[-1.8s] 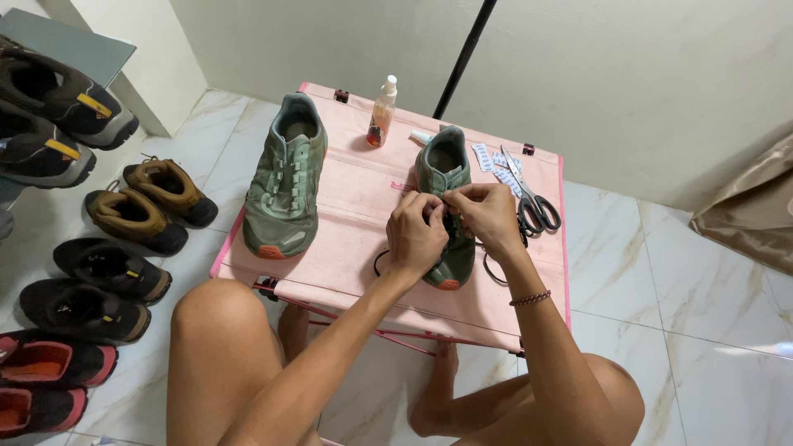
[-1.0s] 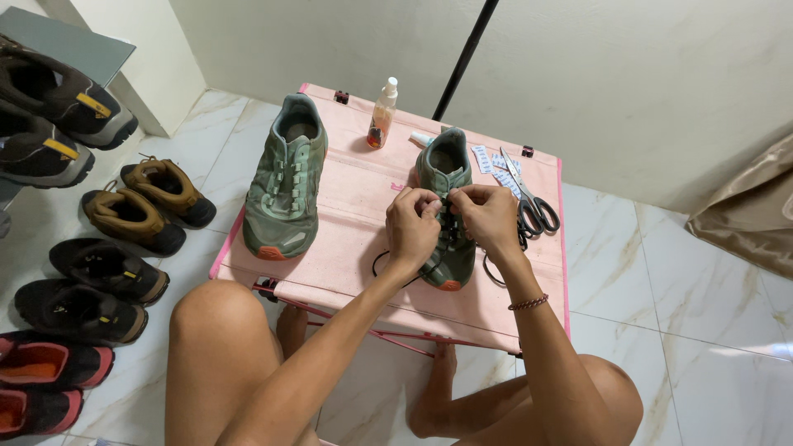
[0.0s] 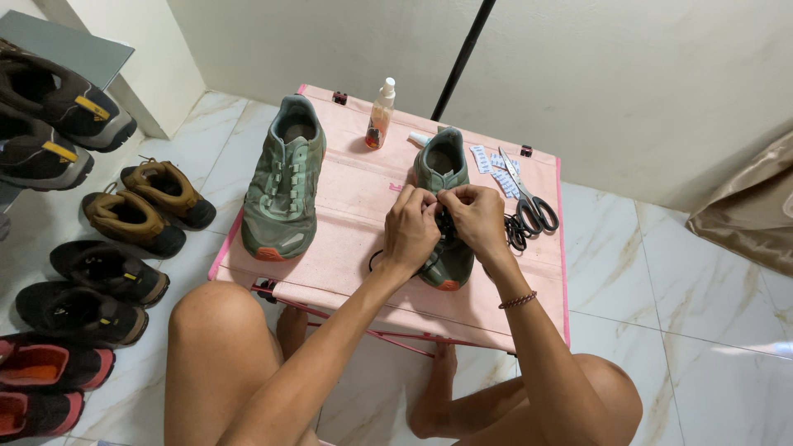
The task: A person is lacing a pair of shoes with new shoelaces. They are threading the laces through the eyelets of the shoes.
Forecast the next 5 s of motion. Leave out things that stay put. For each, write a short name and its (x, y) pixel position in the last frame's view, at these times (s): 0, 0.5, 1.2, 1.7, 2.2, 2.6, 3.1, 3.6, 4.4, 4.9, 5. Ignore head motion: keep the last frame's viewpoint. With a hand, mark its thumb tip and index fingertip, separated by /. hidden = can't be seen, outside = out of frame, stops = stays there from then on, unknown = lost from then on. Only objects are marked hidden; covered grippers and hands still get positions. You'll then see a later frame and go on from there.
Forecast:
black shoelace: (445, 218) (445, 218) (451, 207) (449, 209) (448, 208) (447, 211) (451, 219) (454, 203) stops
left hand: (434, 205)/(432, 206) (435, 200)/(432, 201) (435, 210)/(428, 208) (422, 182)/(423, 187) (420, 179)/(419, 181) (430, 202)/(430, 197) (436, 227)/(437, 216) (435, 211)/(434, 211) (435, 209)/(437, 205) (427, 184)/(446, 166) (428, 179)/(444, 168)
right hand: (440, 195)/(441, 201) (445, 186)/(447, 194) (558, 148)/(552, 152) (503, 168)/(510, 157) (468, 182)/(468, 183) (489, 177)/(495, 186) (442, 192)/(448, 194) (494, 173)/(488, 177) (500, 162)/(498, 165) (468, 175)/(457, 160) (460, 174)/(452, 164)

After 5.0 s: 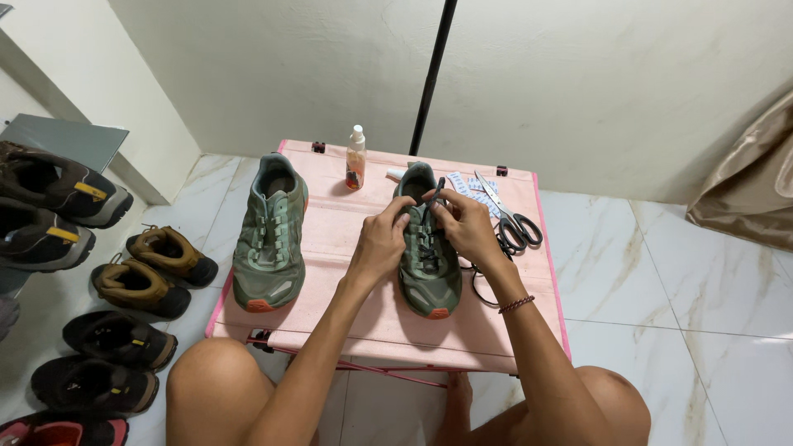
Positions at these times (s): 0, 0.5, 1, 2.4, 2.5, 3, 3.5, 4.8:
left hand: (403, 214)/(417, 202) (392, 208)/(401, 209) (411, 221)/(405, 208) (407, 220)/(408, 208) (413, 220)/(409, 205) (413, 208)/(408, 213) (408, 211)/(415, 209) (418, 217)/(410, 216)
right hand: (434, 205)/(426, 196) (443, 197)/(441, 201) (446, 196)/(442, 202) (423, 202)/(427, 203) (435, 193)/(435, 196) (499, 182)/(486, 197) (443, 220)/(445, 217) (474, 210)/(472, 210)

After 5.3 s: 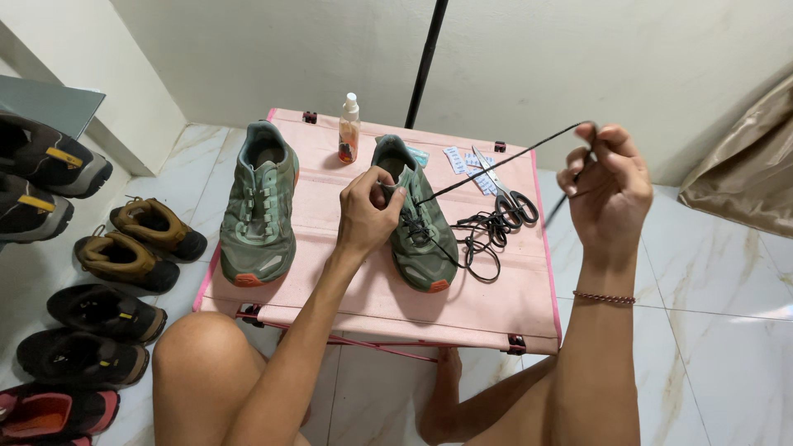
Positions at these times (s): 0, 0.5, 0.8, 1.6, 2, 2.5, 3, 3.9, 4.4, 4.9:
black shoelace: (465, 182) (469, 176) (464, 218) (450, 227) (439, 220) (434, 221) stops
left hand: (402, 191)/(393, 189) (398, 191)/(389, 193) (402, 192)/(395, 189) (419, 195)/(420, 202) (421, 210)/(427, 204) (420, 194)/(427, 199) stops
right hand: (605, 155)/(604, 134) (644, 140)/(613, 143) (587, 181)/(579, 185) (467, 195)/(455, 200) (449, 205)/(442, 199) (445, 205)/(439, 213) (440, 216)/(436, 206) (436, 210)/(434, 205) (435, 207)/(432, 203) (435, 206)/(438, 195)

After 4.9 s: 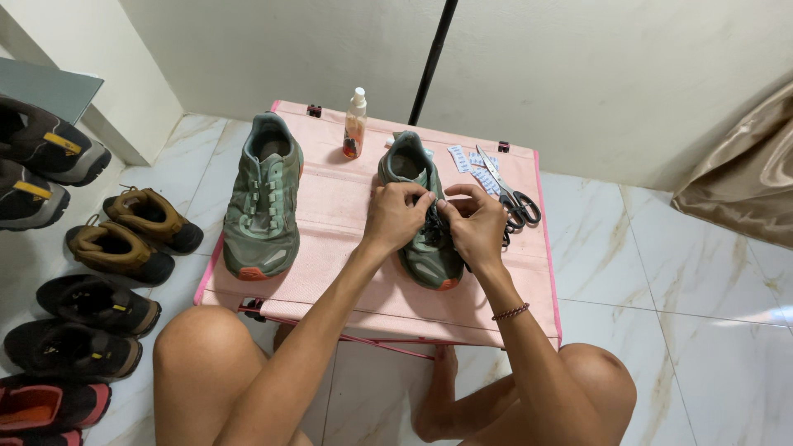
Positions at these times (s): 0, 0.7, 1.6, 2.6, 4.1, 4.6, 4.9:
black shoelace: (435, 219) (438, 219) (440, 214) (428, 187) (429, 204) stops
left hand: (429, 194)/(435, 196) (433, 196)/(436, 196) (431, 202)/(433, 199) (389, 126)/(396, 121) (419, 190)/(418, 172) (420, 186)/(419, 186) (421, 190)/(423, 189)
right hand: (441, 203)/(444, 192) (440, 204)/(449, 202) (447, 170)/(444, 175) (437, 183)/(438, 178) (446, 182)/(444, 188) (433, 196)/(436, 190) (446, 179)/(446, 185)

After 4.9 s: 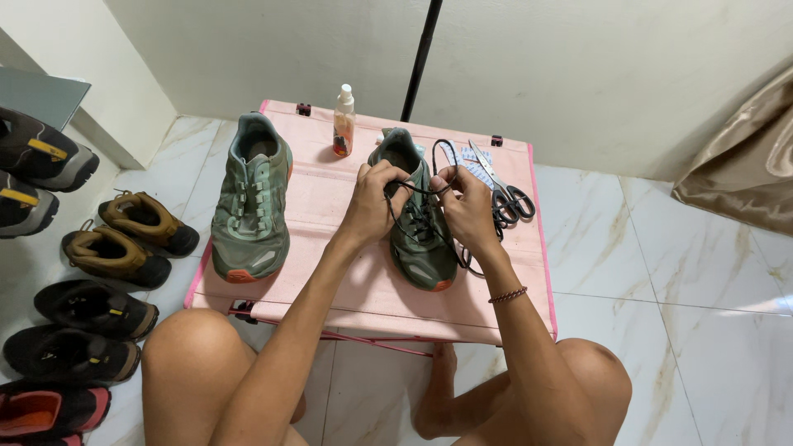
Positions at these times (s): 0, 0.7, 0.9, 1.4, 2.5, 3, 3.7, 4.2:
green sneaker with orange toe: (416, 216) (415, 214) (415, 218) (408, 217) (405, 238) (401, 236) stops
black shoelace: (423, 196) (419, 192) (416, 195) (412, 195) (402, 215) (388, 210) (401, 237) (401, 237)
left hand: (411, 186)/(413, 185) (407, 189)/(405, 183) (412, 205)/(406, 189) (406, 203)/(397, 192) (396, 181)/(394, 187) (279, 124)/(317, 129) (395, 205)/(396, 202) (385, 207)/(381, 212)
right hand: (436, 175)/(436, 181) (426, 194)/(425, 189) (420, 192)/(421, 192) (429, 187)/(426, 187) (421, 193)/(410, 175) (400, 215)/(408, 208) (415, 188)/(402, 168) (403, 187)/(406, 190)

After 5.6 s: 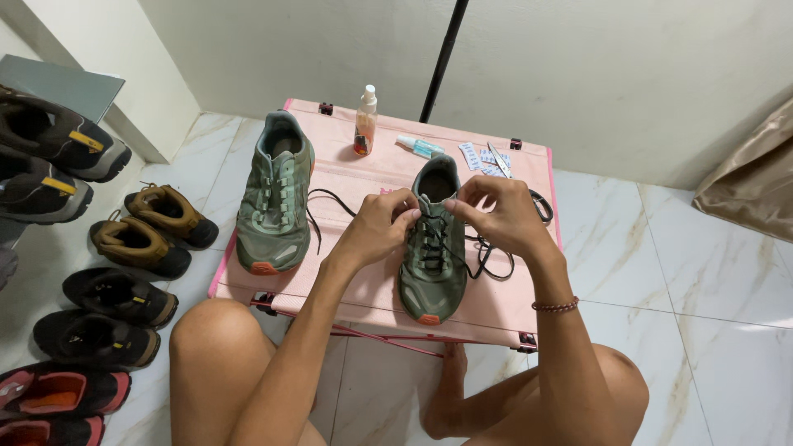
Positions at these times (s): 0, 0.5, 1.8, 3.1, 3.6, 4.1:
black shoelace: (432, 240) (437, 231) (452, 228) (434, 235) stops
left hand: (416, 213)/(418, 215) (416, 213)/(418, 214) (425, 204)/(426, 207) (422, 208)/(437, 207) (423, 211)/(441, 205) (423, 213)/(443, 202)
right hand: (447, 204)/(456, 207) (468, 222)/(467, 219) (636, 178)/(628, 175) (453, 214)/(449, 208) (453, 212)/(451, 207) (472, 192)/(477, 186)

